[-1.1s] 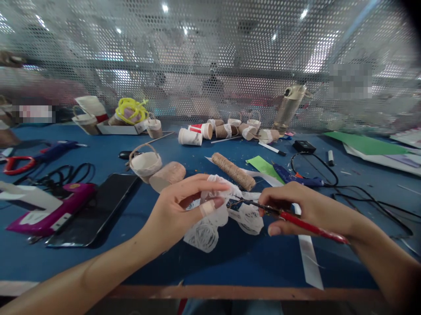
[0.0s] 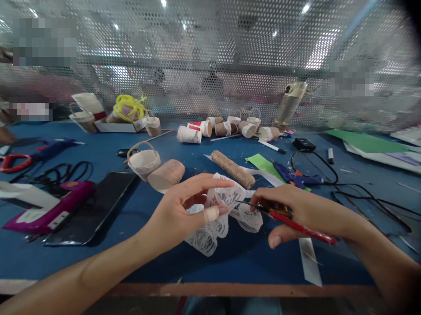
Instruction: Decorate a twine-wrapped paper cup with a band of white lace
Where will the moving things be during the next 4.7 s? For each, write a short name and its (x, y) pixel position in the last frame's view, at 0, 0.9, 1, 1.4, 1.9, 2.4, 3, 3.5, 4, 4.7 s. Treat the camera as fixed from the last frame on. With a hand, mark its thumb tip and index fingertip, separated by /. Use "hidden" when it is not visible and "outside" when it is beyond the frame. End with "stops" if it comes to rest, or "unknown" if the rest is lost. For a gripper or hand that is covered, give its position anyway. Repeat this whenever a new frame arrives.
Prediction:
red and yellow handled scissors: (282, 216) (274, 229) (274, 228) (274, 231) (272, 227) (270, 226) stops
short white lace piece: (212, 219) (219, 222) (219, 226) (217, 234) (225, 225) (223, 220) (227, 214) (227, 217) stops
long white lace strip: (249, 217) (248, 222) (248, 224) (247, 228) (225, 195) (225, 194) (215, 197) stops
left hand: (225, 210)/(234, 188) (230, 218)/(244, 202) (230, 218)/(244, 207) (237, 223)/(244, 220) (235, 217)/(238, 236) (229, 213)/(223, 225) (235, 215)/(226, 237) (212, 235)/(222, 231) (211, 236)/(223, 233) (221, 232)/(223, 238)
right hand: (266, 248)/(252, 214) (255, 263)/(249, 227) (258, 267)/(252, 229) (267, 275)/(260, 233) (279, 278)/(257, 242) (285, 254)/(246, 235) (279, 242)/(247, 237) (284, 238)/(248, 225) (270, 243)/(253, 233) (268, 251)/(254, 231)

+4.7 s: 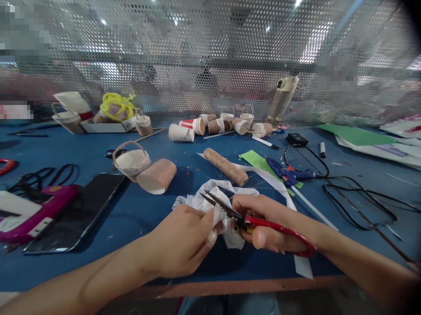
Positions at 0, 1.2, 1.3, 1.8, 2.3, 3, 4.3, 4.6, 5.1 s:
red and yellow handled scissors: (255, 225) (262, 220) (272, 204) (246, 198) (270, 176) (328, 136) (256, 212) stops
short white lace piece: (218, 219) (230, 250) (234, 259) (223, 222) (197, 208) (186, 208) (221, 217) (234, 202) (234, 199)
long white lace strip: (203, 199) (209, 207) (209, 207) (235, 225) (236, 204) (235, 234) stops
left hand: (211, 232)/(214, 237) (235, 249)/(217, 265) (235, 252)/(213, 271) (222, 216)/(228, 216) (202, 190)/(212, 190) (189, 183)/(198, 210) (224, 213)/(226, 202) (226, 237)/(224, 234) (219, 230)/(225, 225)
right hand: (253, 251)/(243, 230) (264, 217)/(240, 218) (287, 193)/(248, 201) (234, 220)/(234, 187) (248, 185)/(258, 163) (303, 137)/(327, 128) (233, 208)/(241, 212) (260, 180)/(263, 186) (273, 154)/(271, 161)

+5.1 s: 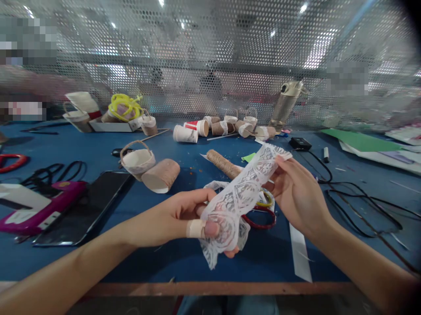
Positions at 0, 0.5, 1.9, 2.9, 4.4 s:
short white lace piece: (237, 199) (231, 214) (222, 213) (232, 215) (234, 204)
left hand: (223, 228)/(229, 224) (228, 219)/(242, 218) (222, 195)/(232, 196) (232, 214)/(238, 199) (217, 200)/(221, 184)
right hand: (277, 157)/(274, 163) (251, 184)/(254, 184) (235, 241)/(229, 244) (240, 196)/(241, 194) (250, 194)/(253, 193)

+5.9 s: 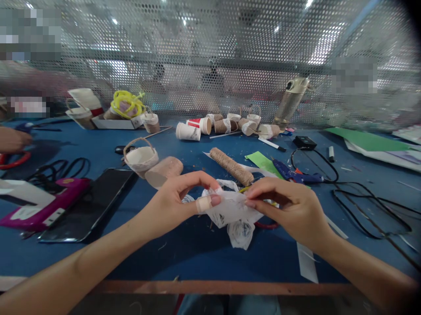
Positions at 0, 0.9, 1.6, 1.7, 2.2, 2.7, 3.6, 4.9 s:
short white lace piece: (232, 207) (229, 207) (229, 204) (228, 204) (228, 203) (228, 203) (234, 227) (231, 217)
left hand: (222, 199)/(217, 197) (218, 186)/(223, 195) (222, 191)/(215, 190) (221, 190)/(214, 189) (216, 186)/(210, 186) (213, 180)/(208, 182) (219, 183)/(216, 180) (225, 203)/(223, 185)
right hand: (248, 204)/(249, 202) (246, 200)/(246, 202) (246, 201)/(246, 202) (246, 202)/(248, 202) (249, 197)/(247, 195) (247, 196)/(246, 192) (235, 231)/(246, 228) (232, 219)/(239, 222)

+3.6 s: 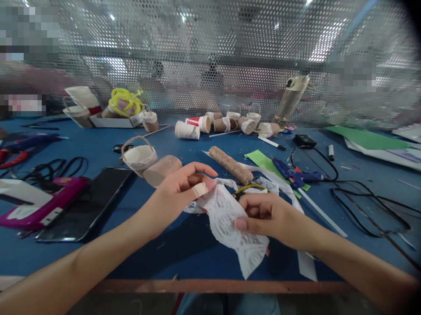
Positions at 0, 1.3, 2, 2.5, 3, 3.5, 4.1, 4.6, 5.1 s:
short white lace piece: (234, 226) (230, 216) (230, 215) (230, 206) (230, 213) (231, 213) (229, 216) (230, 221) (230, 219)
left hand: (218, 182)/(215, 179) (224, 202)/(222, 184) (228, 205)/(223, 179) (218, 212)/(221, 181) (227, 202)/(232, 192) (225, 198)/(227, 198) (226, 204)/(216, 200) (225, 208)/(209, 206) (223, 208)/(213, 210)
right hand: (235, 230)/(245, 227) (231, 218)/(238, 221) (234, 211)/(230, 211) (246, 212)/(245, 221) (250, 209)/(240, 220) (252, 203)/(240, 213) (240, 211)/(237, 212) stops

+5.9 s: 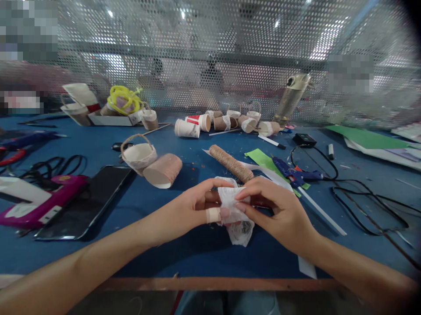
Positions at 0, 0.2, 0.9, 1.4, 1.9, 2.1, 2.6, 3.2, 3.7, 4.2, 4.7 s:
short white lace piece: (231, 206) (237, 199) (235, 194) (235, 196) (235, 196) (234, 196) (230, 201) (231, 205) (230, 203) (228, 203) (218, 182)
left hand: (232, 210)/(236, 188) (231, 209)/(233, 181) (227, 212)/(234, 215) (227, 207)/(230, 209) (227, 204)/(226, 208) (225, 196)/(226, 199) (228, 203)/(225, 179) (223, 199)/(226, 203) (217, 189)/(224, 198) (227, 199)/(223, 198) (220, 185)/(213, 183)
right hand: (241, 205)/(238, 203) (244, 197)/(243, 193) (242, 196)/(240, 191) (245, 192)/(241, 187) (244, 194)/(243, 187) (242, 197)/(243, 186) (243, 207)/(235, 194) (247, 202)/(244, 207) (249, 206)/(244, 212) (246, 203)/(239, 202) (251, 200)/(241, 185)

